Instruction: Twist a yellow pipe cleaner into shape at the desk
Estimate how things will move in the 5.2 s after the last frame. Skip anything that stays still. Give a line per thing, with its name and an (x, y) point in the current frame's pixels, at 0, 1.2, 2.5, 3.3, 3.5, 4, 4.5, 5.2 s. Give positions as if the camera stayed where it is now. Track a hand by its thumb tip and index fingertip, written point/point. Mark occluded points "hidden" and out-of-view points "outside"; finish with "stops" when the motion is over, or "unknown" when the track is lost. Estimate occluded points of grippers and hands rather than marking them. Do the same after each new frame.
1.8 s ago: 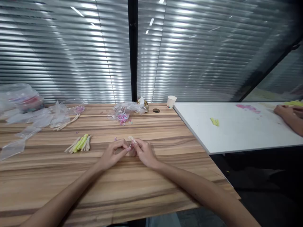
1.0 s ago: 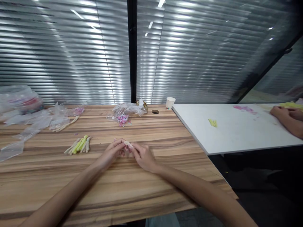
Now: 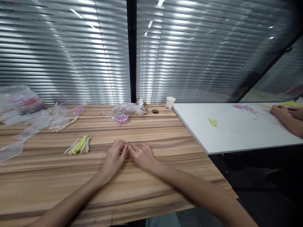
yellow pipe cleaner bundle: (213, 122) (213, 122) (211, 121) (116, 155) (121, 147) (123, 144) (123, 145) (121, 146)
left hand: (128, 147)/(129, 150) (100, 133)/(98, 136) (122, 144)/(125, 139) (120, 142)/(126, 142) (127, 148)/(129, 140) (126, 145)/(127, 141) (125, 144)/(125, 139) (126, 143)/(127, 141)
right hand: (132, 151)/(128, 147) (131, 149)/(126, 146) (209, 124)/(206, 126) (128, 148)/(125, 149) (129, 143)/(128, 143) (128, 143)/(129, 143) (129, 143)/(128, 143) (129, 147)/(123, 144)

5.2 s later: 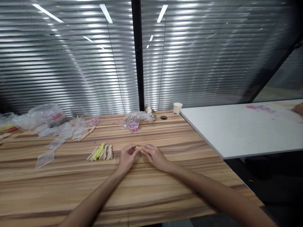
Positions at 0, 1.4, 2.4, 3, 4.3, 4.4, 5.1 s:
yellow pipe cleaner bundle: (140, 149) (149, 143) (147, 147) stops
left hand: (140, 148)/(141, 147) (142, 152)/(143, 154) (140, 149)/(142, 147) (141, 150)/(142, 147) (142, 150)/(143, 149) stops
right hand: (143, 152)/(137, 150) (148, 143)/(147, 140) (143, 149)/(140, 148) (144, 148)/(142, 150) stops

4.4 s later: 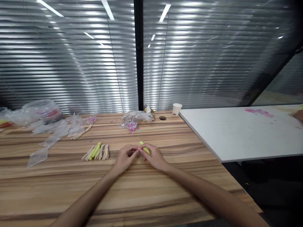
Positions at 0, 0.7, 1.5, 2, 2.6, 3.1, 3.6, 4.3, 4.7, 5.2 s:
left hand: (138, 151)/(140, 151) (139, 151)/(140, 151) (139, 151)/(139, 151) (141, 153)/(140, 156) (141, 152)/(141, 157) (139, 152)/(140, 156) (140, 153)/(141, 156) (135, 149)/(138, 145) (137, 151)/(140, 148) (135, 149)/(138, 147)

